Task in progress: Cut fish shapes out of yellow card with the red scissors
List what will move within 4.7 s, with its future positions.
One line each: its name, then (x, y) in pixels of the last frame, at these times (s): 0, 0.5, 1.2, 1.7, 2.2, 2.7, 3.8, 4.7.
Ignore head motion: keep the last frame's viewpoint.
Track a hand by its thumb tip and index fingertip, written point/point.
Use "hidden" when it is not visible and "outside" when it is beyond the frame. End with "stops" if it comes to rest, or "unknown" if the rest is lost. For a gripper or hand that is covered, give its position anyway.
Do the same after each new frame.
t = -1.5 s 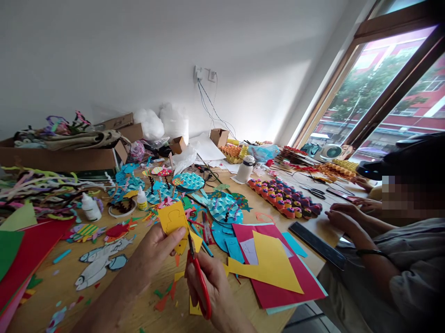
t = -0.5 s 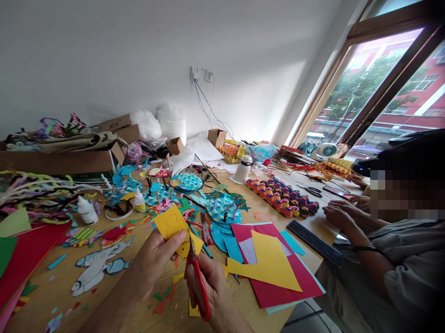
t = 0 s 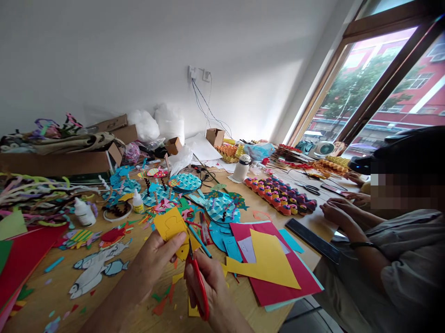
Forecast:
yellow card piece with fish outline: (173, 228) (173, 230) (173, 230) (173, 228) (174, 228) (176, 229) (177, 235) (176, 238)
right hand: (187, 260)/(192, 286) (189, 262)/(191, 287) (184, 265)/(188, 287) (184, 266)/(196, 286) (186, 269)/(192, 289) (186, 269)/(195, 289) (190, 265)/(187, 287) (186, 265)/(186, 289)

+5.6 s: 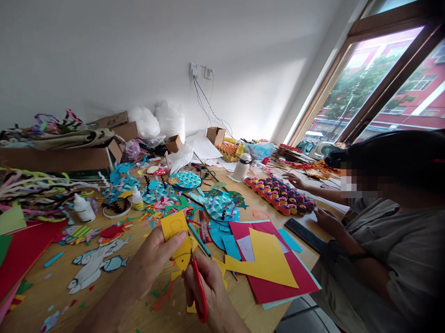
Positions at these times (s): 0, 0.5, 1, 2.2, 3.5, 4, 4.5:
red-handled scissors: (195, 269) (196, 269) (196, 268) (197, 268) (198, 269) (199, 271) (204, 275)
yellow card piece with fish outline: (178, 238) (179, 239) (179, 240) (179, 240) (178, 245) (176, 247) (174, 248)
left hand: (189, 232)/(189, 239) (190, 231)/(190, 240) (190, 234)/(193, 239) (190, 234)/(192, 240) (192, 235)/(190, 242) (190, 238)/(189, 241) (188, 242)/(191, 240)
right hand: (189, 261)/(185, 281) (187, 259)/(187, 282) (190, 261)/(190, 285) (191, 261)/(188, 283) (190, 261)/(191, 287) (192, 263)/(197, 290) (194, 271)/(209, 292)

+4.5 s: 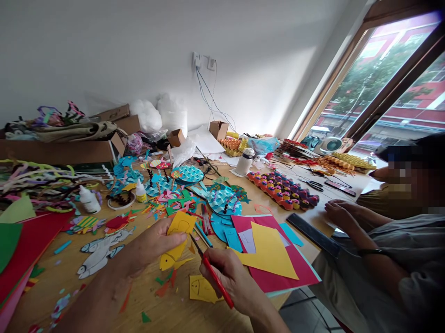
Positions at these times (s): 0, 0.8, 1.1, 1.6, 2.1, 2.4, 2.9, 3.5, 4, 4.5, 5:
yellow card piece with fish outline: (177, 239) (182, 225) (183, 225) (184, 226) (183, 229) (183, 229) (183, 230) (183, 234) (190, 240) (194, 241) (198, 240)
left hand: (191, 233)/(194, 232) (191, 227)/(198, 219) (190, 227)/(198, 219) (191, 228)/(198, 222) (190, 227)/(194, 219) (191, 227)/(195, 219) (191, 228)/(194, 220) (194, 227)/(196, 221) (197, 228)/(195, 228) (199, 228)/(198, 230) (201, 228)/(200, 232)
right hand: (197, 261)/(212, 280) (198, 258)/(210, 278) (198, 260)/(209, 278) (196, 262)/(209, 278) (199, 261)/(214, 278) (197, 264)/(211, 280) (199, 260)/(212, 279) (193, 256)/(204, 278) (197, 256)/(190, 275) (196, 257)/(182, 273) (198, 257)/(188, 277)

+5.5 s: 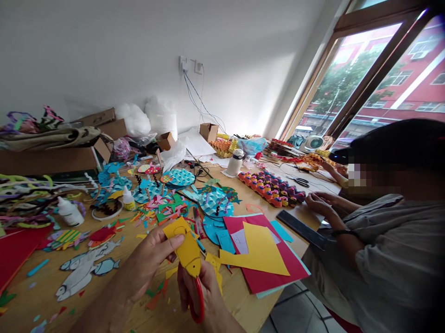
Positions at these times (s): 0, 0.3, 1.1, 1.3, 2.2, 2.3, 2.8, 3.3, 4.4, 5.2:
red-handled scissors: (197, 280) (197, 280) (198, 283) (198, 283) (199, 284) (199, 283) (196, 273) (194, 270) (196, 272) (196, 274)
yellow card piece with fish outline: (186, 246) (186, 245) (186, 250) (186, 250) (186, 252) (186, 252) (181, 254) (178, 254) (173, 261) (171, 262)
left hand: (188, 235)/(187, 240) (188, 233)/(185, 239) (189, 234)/(186, 246) (188, 234)/(186, 247) (189, 236)/(190, 243) (189, 236)/(190, 245) (189, 235)/(188, 244) (188, 234)/(190, 240) (190, 243)/(193, 248) (189, 244)/(189, 251)
right hand: (184, 262)/(175, 280) (185, 263)/(181, 284) (188, 264)/(172, 281) (188, 265)/(171, 280) (188, 263)/(170, 278) (187, 264)/(169, 280) (187, 262)/(176, 287) (187, 265)/(186, 288) (186, 269)/(193, 291) (188, 271)/(200, 289)

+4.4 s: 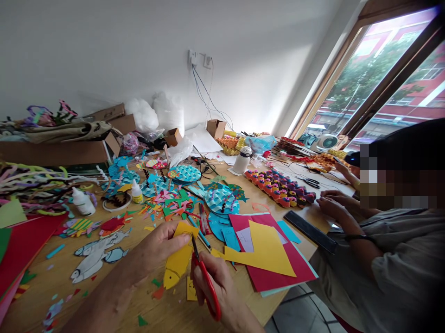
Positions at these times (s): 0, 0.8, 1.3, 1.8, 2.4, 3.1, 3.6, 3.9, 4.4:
red-handled scissors: (202, 266) (202, 268) (202, 268) (202, 268) (203, 268) (202, 269) (208, 246) (195, 254) (192, 254)
yellow card piece with fish outline: (179, 253) (178, 255) (176, 252) (175, 253) (178, 249) (178, 249) (187, 215) (172, 220) (170, 222)
left hand: (197, 238)/(199, 243) (195, 239)/(196, 245) (193, 237)/(199, 238) (194, 240)/(199, 243) (194, 239)/(204, 237) (190, 240)/(199, 239) (179, 220)/(191, 222) (185, 219)/(179, 235) (184, 218)/(178, 237)
right hand: (191, 262)/(198, 284) (193, 265)/(205, 283) (193, 265)/(203, 286) (194, 264)/(207, 284) (194, 269)/(203, 287) (194, 267)/(206, 287) (202, 238)/(197, 261) (189, 245)/(185, 265) (185, 247)/(184, 270)

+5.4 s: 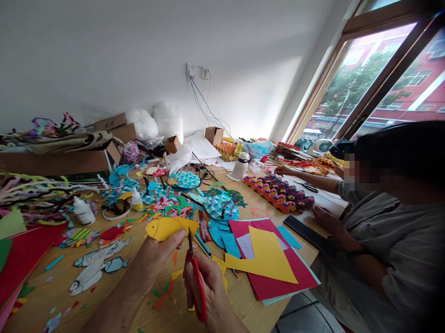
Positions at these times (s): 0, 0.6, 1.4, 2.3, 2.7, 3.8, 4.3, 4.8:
yellow card piece with fish outline: (171, 228) (174, 228) (174, 222) (176, 225) (178, 222) (179, 222) (181, 222) (183, 223)
right hand: (190, 260)/(188, 283) (191, 259)/(189, 281) (188, 261)/(189, 285) (193, 261)/(189, 281) (191, 263)/(191, 287) (186, 267)/(195, 290) (186, 266)/(195, 290) (188, 269)/(197, 289)

